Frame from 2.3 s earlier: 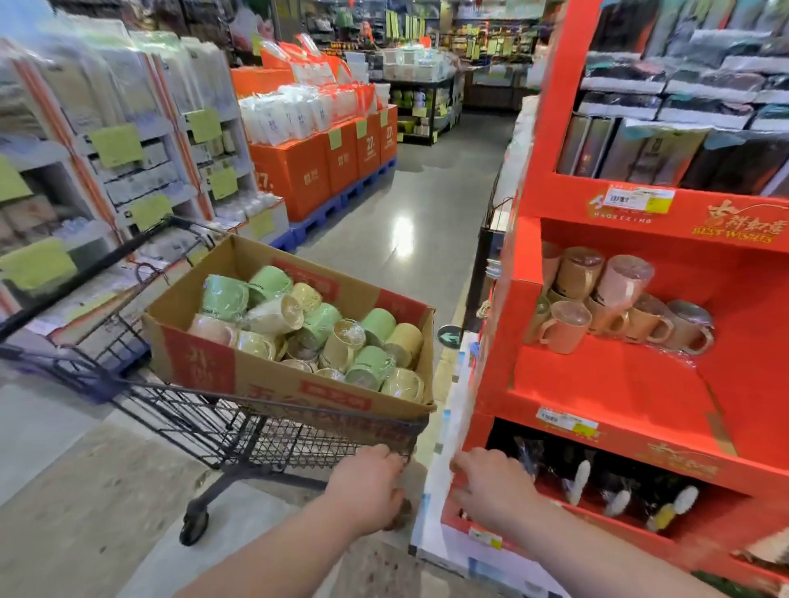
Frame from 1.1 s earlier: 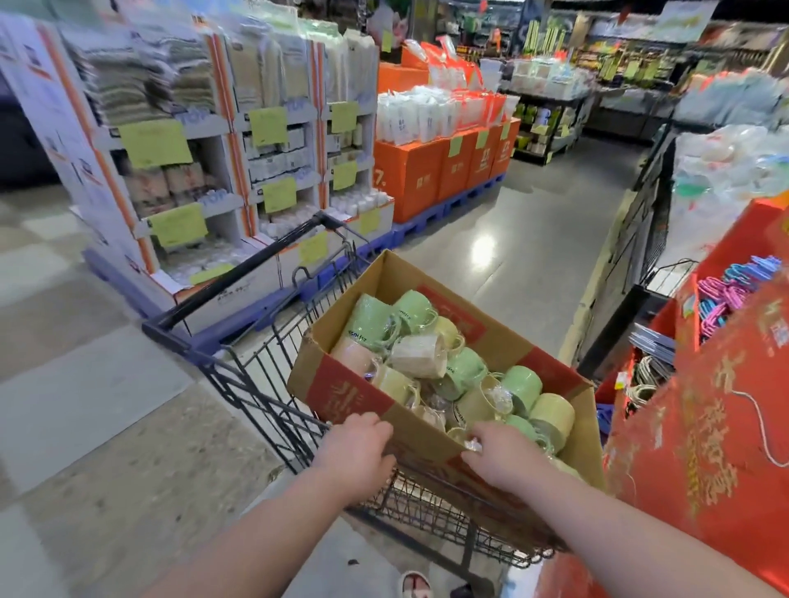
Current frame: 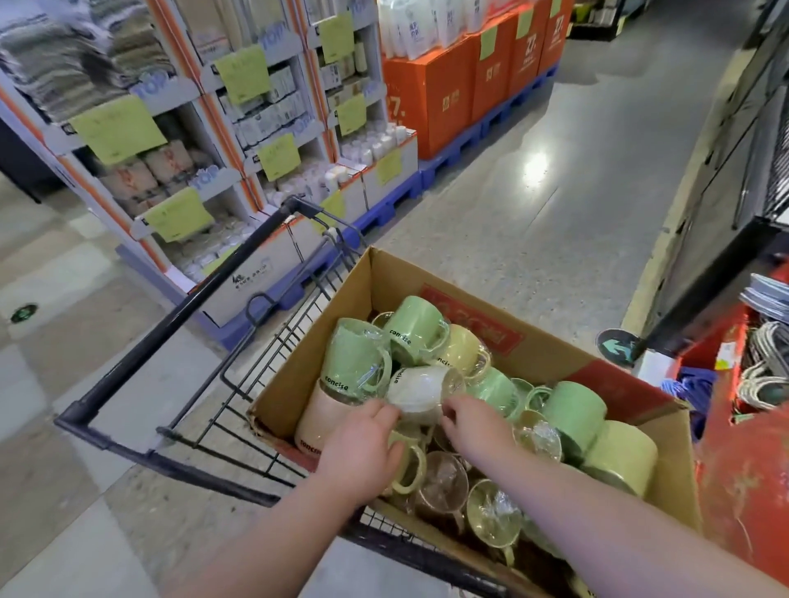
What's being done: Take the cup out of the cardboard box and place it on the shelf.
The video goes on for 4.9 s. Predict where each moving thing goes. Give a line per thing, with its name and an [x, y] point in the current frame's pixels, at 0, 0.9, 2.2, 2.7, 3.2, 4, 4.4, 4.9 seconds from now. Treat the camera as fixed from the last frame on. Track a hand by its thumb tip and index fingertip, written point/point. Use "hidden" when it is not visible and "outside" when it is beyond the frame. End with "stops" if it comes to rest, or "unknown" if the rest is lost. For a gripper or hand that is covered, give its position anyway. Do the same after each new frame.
cream mug: [423, 393] [454, 434] [437, 421] [457, 460] [508, 553] outside outside outside
green mug: [496, 395] [496, 395] [501, 398] [540, 456] outside outside hidden hidden
left hand: [405, 429]/[405, 398] [439, 420]/[431, 417] [419, 412]/[413, 406] [437, 465]/[421, 460] [483, 586]/[468, 573] outside unknown
right hand: [440, 412]/[440, 409] [492, 413]/[497, 408] [518, 410]/[524, 412] [568, 487]/[575, 480] outside unknown

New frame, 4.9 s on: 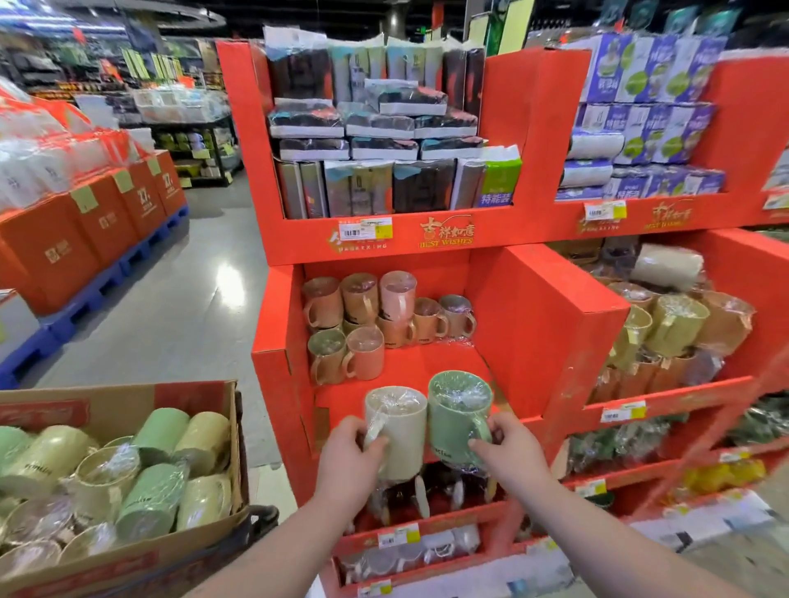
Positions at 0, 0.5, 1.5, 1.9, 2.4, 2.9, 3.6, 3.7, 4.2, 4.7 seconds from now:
cream mug: [396, 432] [376, 362] [393, 316] [392, 317] [392, 320] [406, 329] [404, 344] [404, 343] [403, 337] [401, 332]
green mug: [459, 417] [437, 358] [442, 286] stops
left hand: [382, 435]/[375, 437] [369, 375]/[361, 374] [380, 350]/[377, 344] [378, 351]/[375, 344] [381, 353]/[377, 347] [405, 365]/[400, 354] [365, 393]/[357, 386] stops
right hand: [472, 438]/[483, 434] [452, 378]/[460, 372] [448, 304]/[455, 301] [444, 304]/[450, 298] [442, 314]/[452, 313] [410, 345]/[414, 344] [415, 350]/[409, 346] [412, 348]/[406, 345] [406, 348]/[411, 356] [407, 346]/[420, 342]

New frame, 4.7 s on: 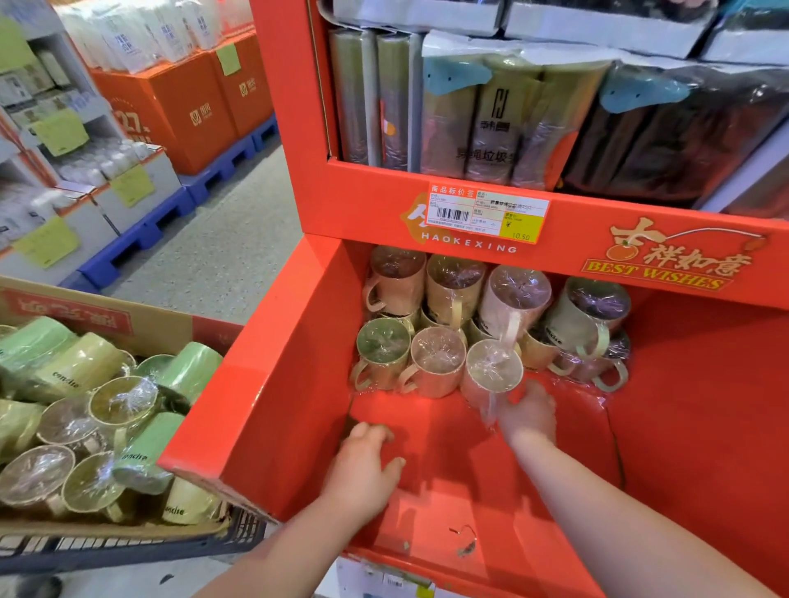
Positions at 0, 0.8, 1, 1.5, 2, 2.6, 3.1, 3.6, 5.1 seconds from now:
left hand: [401, 449]/[394, 429] [392, 471]/[388, 441] [392, 472]/[389, 441] [388, 474]/[384, 450] [395, 476]/[391, 452] [397, 478]/[395, 451] [404, 481]/[401, 449] [418, 509]/[422, 468] outside
right hand: [495, 392]/[518, 387] [454, 373]/[441, 367] [452, 376]/[440, 360] [407, 364]/[392, 355] [491, 387]/[487, 359] [481, 378]/[477, 376] [482, 398]/[481, 373] [493, 510]/[497, 479] outside

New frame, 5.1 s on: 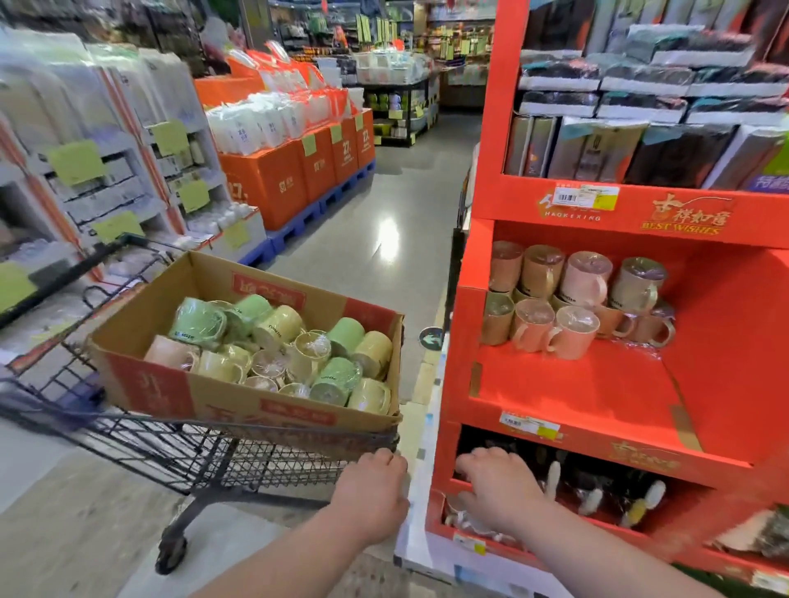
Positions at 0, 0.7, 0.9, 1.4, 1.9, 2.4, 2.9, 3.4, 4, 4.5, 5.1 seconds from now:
yellow mug: [308, 355] [308, 355] [308, 355] [308, 355] [308, 355] [307, 352] [308, 352] [305, 349] [285, 346] [262, 334] [289, 359]
green mug: [335, 381] [335, 381] [335, 381] [335, 381] [335, 381] [332, 373] [333, 378] [331, 381] [323, 385] [319, 355] [327, 372]
left hand: [404, 491]/[400, 462] [243, 397]/[245, 376] [249, 388]/[252, 369] [272, 360]/[274, 349] [303, 363]/[301, 357] [319, 363]/[306, 371] [314, 364]/[302, 374] [300, 362]/[294, 364] [264, 352]/[264, 357] [242, 343]/[234, 350] [260, 364]/[256, 376]
right hand: [462, 482]/[459, 463] [317, 403]/[323, 395] [333, 385]/[337, 376] [354, 361]/[359, 364] [351, 367]/[359, 371] [346, 366]/[351, 359] [346, 368]/[355, 363] [346, 367]/[351, 361] [342, 370]/[338, 367] [340, 344]/[334, 342] [353, 371]/[346, 367]

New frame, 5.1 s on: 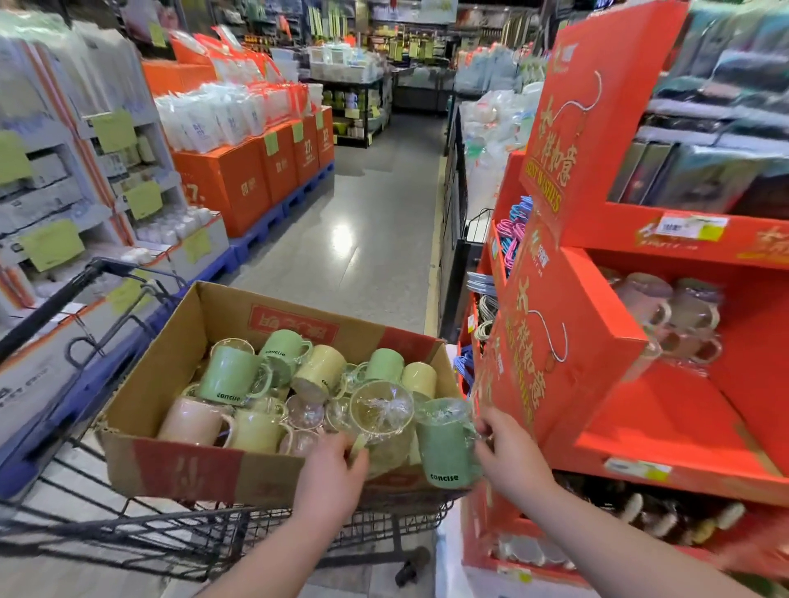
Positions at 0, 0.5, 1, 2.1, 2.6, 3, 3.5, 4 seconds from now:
yellow mug: [382, 424] [541, 490] [720, 535] [655, 379] [636, 376] [628, 376] [636, 378] [683, 400]
green mug: [446, 443] [631, 514] outside [739, 389] [708, 371] [687, 359] [677, 357] [674, 356]
left hand: [361, 440]/[358, 456] [535, 507]/[528, 523] [733, 555]/[718, 569] [650, 382]/[648, 393] [636, 382]/[638, 388] [635, 385]/[636, 388] [644, 389]/[647, 392] [684, 405]/[680, 409]
right hand: [479, 438]/[482, 439] [684, 534]/[686, 533] outside [771, 406]/[783, 398] [729, 381]/[726, 378] [685, 372]/[702, 373] [674, 379]/[685, 373] [722, 411]/[719, 414]

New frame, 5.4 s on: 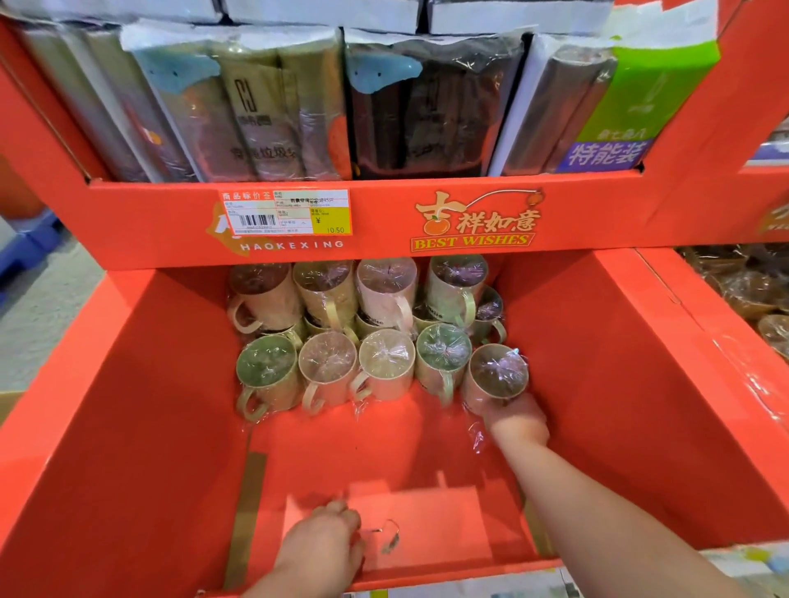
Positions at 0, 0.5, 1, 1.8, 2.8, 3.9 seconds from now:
left hand: [364, 530]/[362, 513] [362, 523]/[358, 511] [371, 478]/[361, 459] [356, 489]/[348, 470] [347, 558]/[350, 512] outside
right hand: [480, 386]/[494, 406] [494, 399]/[507, 402] [488, 392]/[500, 402] [459, 384]/[476, 395] [430, 546]/[444, 512] outside

